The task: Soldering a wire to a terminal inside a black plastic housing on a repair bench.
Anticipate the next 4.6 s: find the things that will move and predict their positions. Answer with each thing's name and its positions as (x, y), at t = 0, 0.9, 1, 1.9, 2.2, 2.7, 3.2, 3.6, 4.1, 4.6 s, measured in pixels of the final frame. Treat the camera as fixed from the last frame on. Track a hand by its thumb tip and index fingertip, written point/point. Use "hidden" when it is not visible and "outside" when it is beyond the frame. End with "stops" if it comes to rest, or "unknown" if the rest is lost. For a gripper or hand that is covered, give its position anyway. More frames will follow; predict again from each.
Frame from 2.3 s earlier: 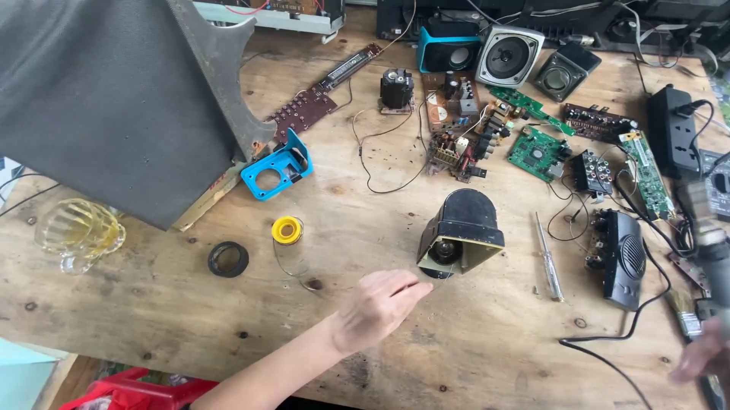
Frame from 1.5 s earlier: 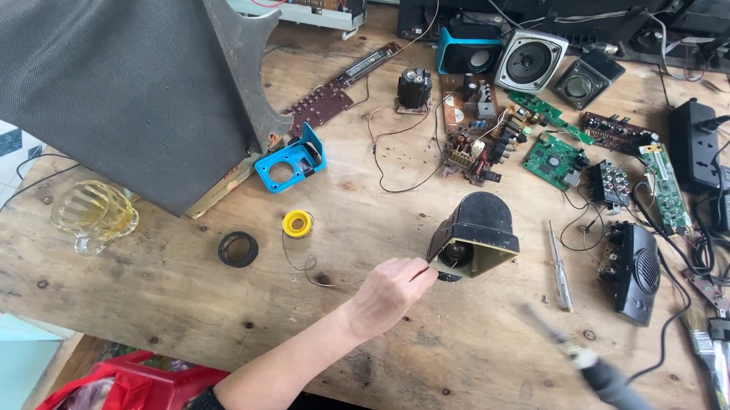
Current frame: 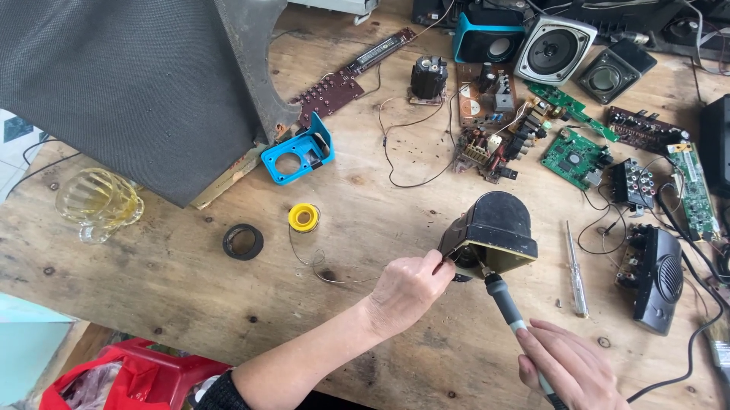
left hand: (426, 263)/(438, 275) (433, 265)/(446, 272) (434, 267)/(448, 273) (435, 259)/(443, 271) (430, 263)/(443, 273) (441, 273)/(451, 283) (441, 271)/(448, 284) (442, 269)/(451, 273) (433, 274)/(429, 270) (433, 265)/(427, 279)
right hand: (517, 354)/(520, 332) (533, 359)/(530, 339) (538, 364)/(534, 341) (520, 352)/(520, 334) (531, 361)/(529, 339) (538, 367)/(532, 342) (523, 353)/(523, 337) (527, 351)/(523, 334) (528, 350)/(524, 335) (538, 360)/(529, 342)

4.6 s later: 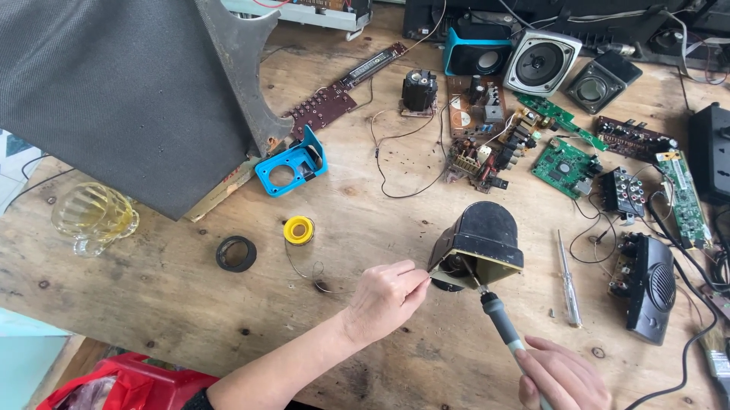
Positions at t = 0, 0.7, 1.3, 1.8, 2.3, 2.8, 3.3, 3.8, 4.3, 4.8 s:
grey soldering iron: (508, 330) (509, 332) (507, 329) (504, 333) (504, 323) (499, 321) (500, 318) (499, 313) (502, 312) (505, 313)
left hand: (423, 275)/(417, 290) (407, 274)/(426, 272) (418, 270)/(422, 273) (417, 279)/(428, 287) stops
right hand: (526, 371)/(518, 353) (528, 373)/(520, 355) (523, 374)/(518, 352) (518, 375)/(516, 356) (514, 368)/(513, 346) (492, 356)/(512, 340) (498, 356)/(513, 337) (496, 345)/(510, 329) (511, 344)/(518, 329) (513, 343)/(520, 330)

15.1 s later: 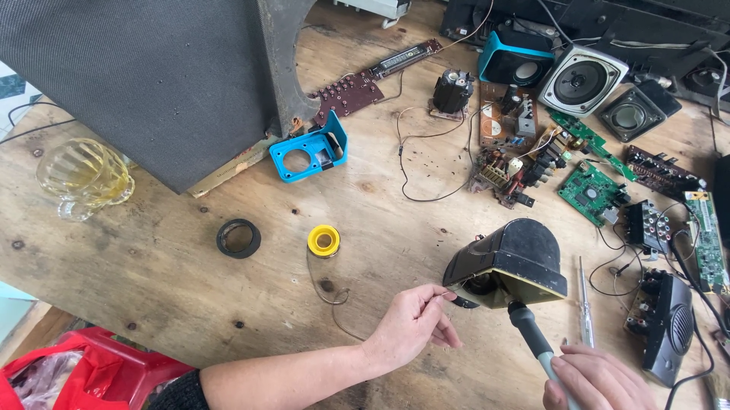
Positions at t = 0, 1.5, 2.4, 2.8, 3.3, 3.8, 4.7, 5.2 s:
left hand: (444, 299)/(459, 302) (448, 291)/(447, 289) (432, 297)/(452, 294) (435, 294)/(444, 306) (447, 294)/(457, 291) stops

